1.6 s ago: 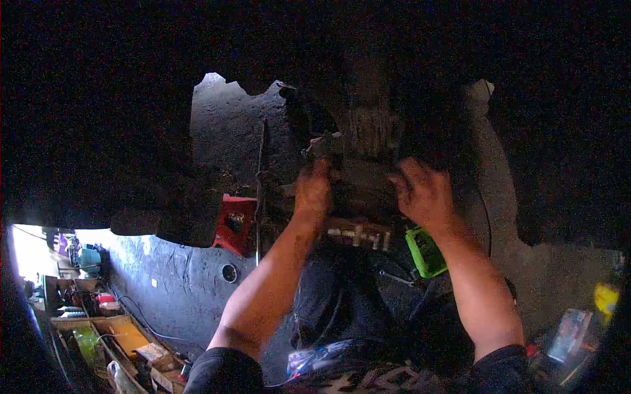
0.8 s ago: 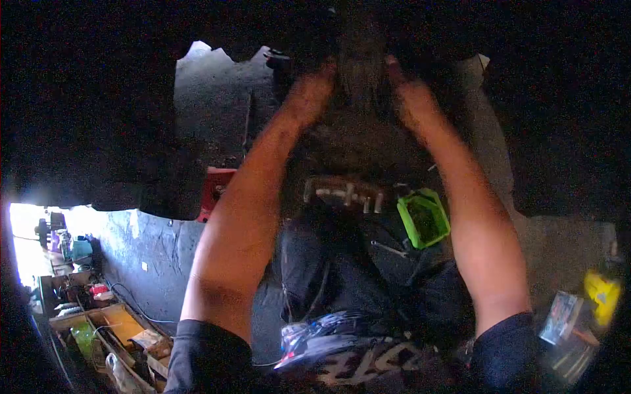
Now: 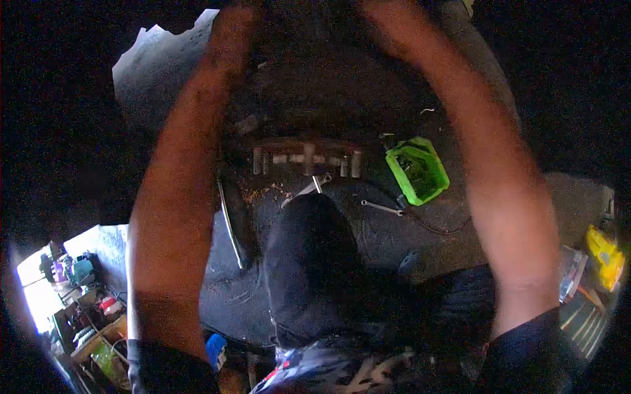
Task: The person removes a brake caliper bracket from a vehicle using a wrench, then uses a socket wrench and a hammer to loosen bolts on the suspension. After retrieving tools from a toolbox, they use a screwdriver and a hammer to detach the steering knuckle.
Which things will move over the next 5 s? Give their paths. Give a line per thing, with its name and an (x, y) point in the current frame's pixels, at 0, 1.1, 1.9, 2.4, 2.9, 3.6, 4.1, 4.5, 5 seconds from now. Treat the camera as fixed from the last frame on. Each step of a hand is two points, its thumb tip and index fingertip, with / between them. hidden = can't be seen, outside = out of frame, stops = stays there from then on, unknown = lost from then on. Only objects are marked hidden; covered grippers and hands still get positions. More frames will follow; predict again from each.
ratchet socket wrench with thick silver handle: hidden (359, 153) hidden hidden hidden hidden hidden hidden outside
straight steel combination wrench: (308, 189) (308, 189) (308, 189) (308, 189) (308, 189) (308, 189) (296, 194) (293, 192) (241, 193)
left hand: (267, 5)/(266, 1) outside outside outside outside (155, 55)/(197, 39) (322, 175)/(318, 172) (317, 152)/(311, 144) (229, 138)/(234, 137)
right hand: outside (369, 162)/(363, 145) unknown

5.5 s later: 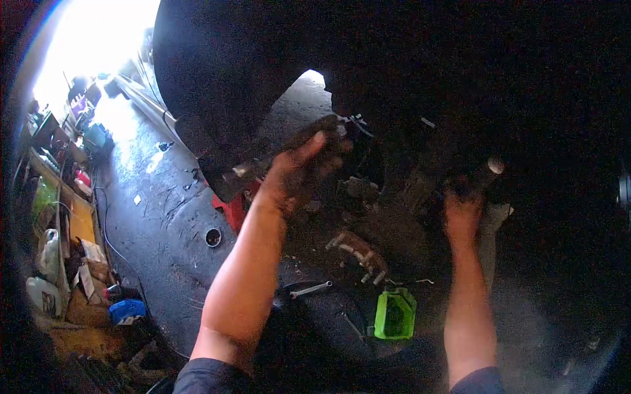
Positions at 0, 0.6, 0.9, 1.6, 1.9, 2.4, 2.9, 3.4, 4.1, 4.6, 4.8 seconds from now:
ratchet socket wrench with thick silver handle: (477, 181) (485, 184) (485, 185) (488, 175) (473, 214) (500, 209) (422, 250) (425, 262) (474, 217) hidden hidden
straight steel combination wrench: (281, 150) (331, 157) (349, 160) (365, 165) (381, 167) (372, 153) (374, 159) (375, 165) (328, 232) (310, 256) (314, 267)
left hand: (318, 137)/(331, 127) (393, 162)/(383, 164) (400, 161)/(392, 161) (409, 169)/(400, 153) (411, 169)/(401, 157) (400, 173)/(385, 166) (408, 167)/(394, 171) (408, 167)/(393, 165) (393, 165)/(382, 160) (310, 284)/(308, 284) (309, 288)/(307, 288)
right hand: (442, 194)/(460, 179) (445, 189)/(473, 174) (446, 186)/(474, 175) (457, 186)/(465, 177) (449, 199)/(459, 190) (451, 211)/(461, 211) (410, 250)/(424, 230) (409, 264)/(419, 248) (444, 198)/(461, 185) (466, 191)/(461, 176) (466, 192)/(463, 175)

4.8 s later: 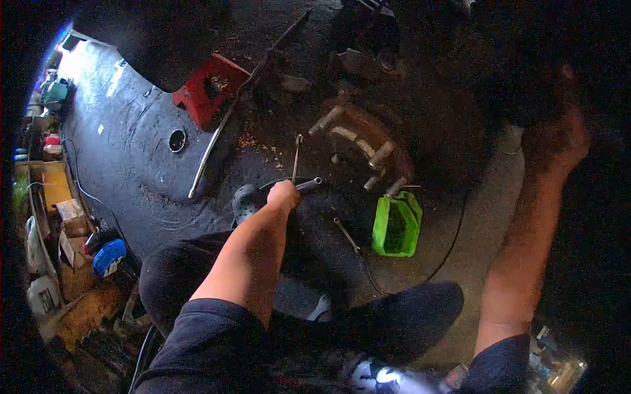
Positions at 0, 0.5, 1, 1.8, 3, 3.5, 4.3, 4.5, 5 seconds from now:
ratchet socket wrench with thick silver handle: hidden hidden hidden (590, 103) (581, 130) (514, 195) (562, 102) (558, 87) (569, 147)
straight steel combination wrench: (296, 164) (309, 175) stops
long offset ring wrench: (411, 186) hidden hidden hidden (338, 68) (361, 89) (366, 62) (367, 63) (353, 57)
left hand: (292, 189)/(290, 189) (362, 198)/(359, 193) (357, 200)/(354, 196) (335, 185)/(333, 174) (469, 20)/(434, 11) (457, 9)/(453, 30) (447, 29)/(432, 37) (448, 34)/(436, 40) (433, 31)/(423, 26)
right hand: (552, 93)/(556, 65) (574, 102)/(569, 73) (555, 93)/(551, 64) (543, 84)/(546, 59) (529, 99)/(552, 78) (517, 120)/(524, 112) (539, 83)/(552, 87) (527, 76)/(540, 79) (552, 98)/(565, 100)

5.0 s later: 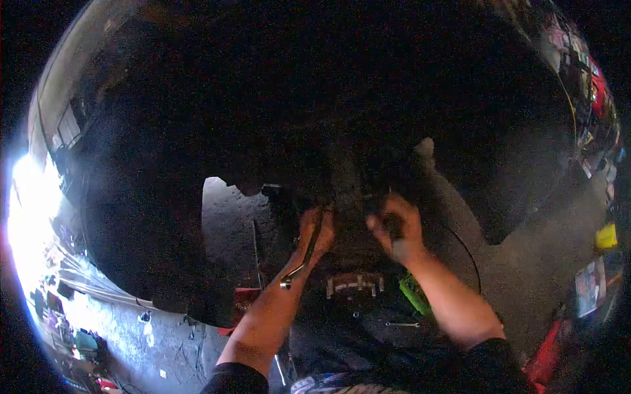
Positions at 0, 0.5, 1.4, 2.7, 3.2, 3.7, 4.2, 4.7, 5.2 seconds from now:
ratchet socket wrench with thick silver handle: (391, 223) (379, 236) (384, 245) (409, 185) (374, 184) (384, 230) (371, 243) (379, 252) (359, 227)
long offset ring wrench: (311, 246) (290, 194) (281, 181) (278, 202) (279, 208) (281, 224) (273, 199) (263, 208) (265, 190)
left hand: (327, 209)/(322, 207) (326, 209)/(325, 196) (324, 195)/(321, 186) (326, 204)/(319, 195) (327, 198)/(318, 187) (320, 210)/(315, 198) (324, 202)/(321, 193) (310, 209)/(305, 200) (310, 193)/(303, 194)
right hand: (370, 224)/(376, 210) (358, 231)/(364, 226) (369, 220)/(377, 213) (379, 193)/(384, 189) (378, 194)/(373, 191) (373, 225)/(379, 210) (372, 233)/(374, 222) (367, 244)/(372, 234) (366, 220)/(369, 211)

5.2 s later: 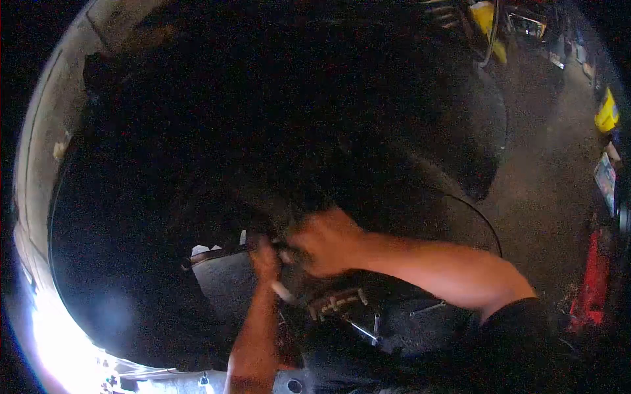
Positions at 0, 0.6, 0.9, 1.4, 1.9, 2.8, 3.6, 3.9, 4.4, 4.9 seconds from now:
ratchet socket wrench with thick silver handle: (296, 266) (274, 183) (251, 292) (188, 301) (140, 316) (215, 245) (216, 235) (259, 259) (253, 220) (259, 230)
long offset ring wrench: (225, 251) (227, 253) (226, 250) (232, 245) (240, 239) (238, 240) (238, 240) (239, 238) (237, 239) (233, 238)
left hand: (263, 237)/(262, 237) (273, 238)/(267, 234) (278, 243)/(270, 231) (270, 234)/(268, 227) (280, 237)/(274, 229) (274, 235)/(270, 226) stops
right hand: (298, 257)/(303, 244) (285, 204)/(294, 198) (299, 263)/(307, 245) (292, 251)/(300, 235) (281, 214)/(297, 187) (302, 222)/(310, 203) (312, 218)/(316, 205) (323, 228)/(325, 224) (321, 220)/(317, 207) (321, 219)/(316, 206)

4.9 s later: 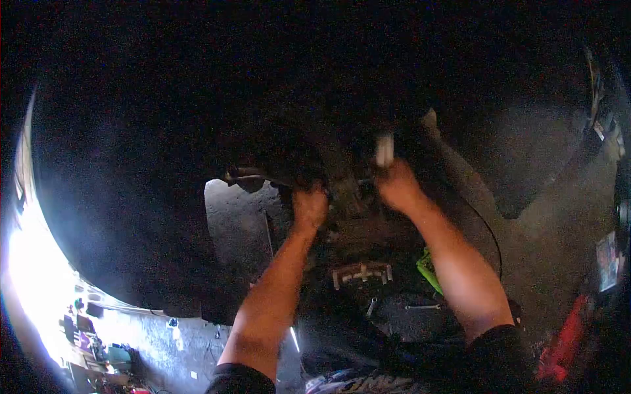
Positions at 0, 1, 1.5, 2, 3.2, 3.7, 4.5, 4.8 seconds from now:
ratchet socket wrench with thick silver handle: (385, 160) (409, 242) (403, 242) (392, 248) (428, 318) stops
long offset ring wrench: (268, 177) (268, 177) (308, 168) (311, 161) (307, 171) (312, 167) stops
left hand: (317, 184)/(312, 178) (318, 178)/(314, 169) (329, 181)/(326, 195) (338, 183)/(334, 188) (334, 193)/(324, 193) (334, 190)/(328, 190) (331, 200)/(327, 184) (331, 195)/(320, 182)
right hand: (374, 181)/(373, 168) (390, 201)/(381, 187) (400, 206)/(389, 189) (399, 206)/(393, 196) (367, 167)/(375, 168) (366, 175)/(375, 166) (374, 177)/(379, 166) (373, 172)/(377, 165)

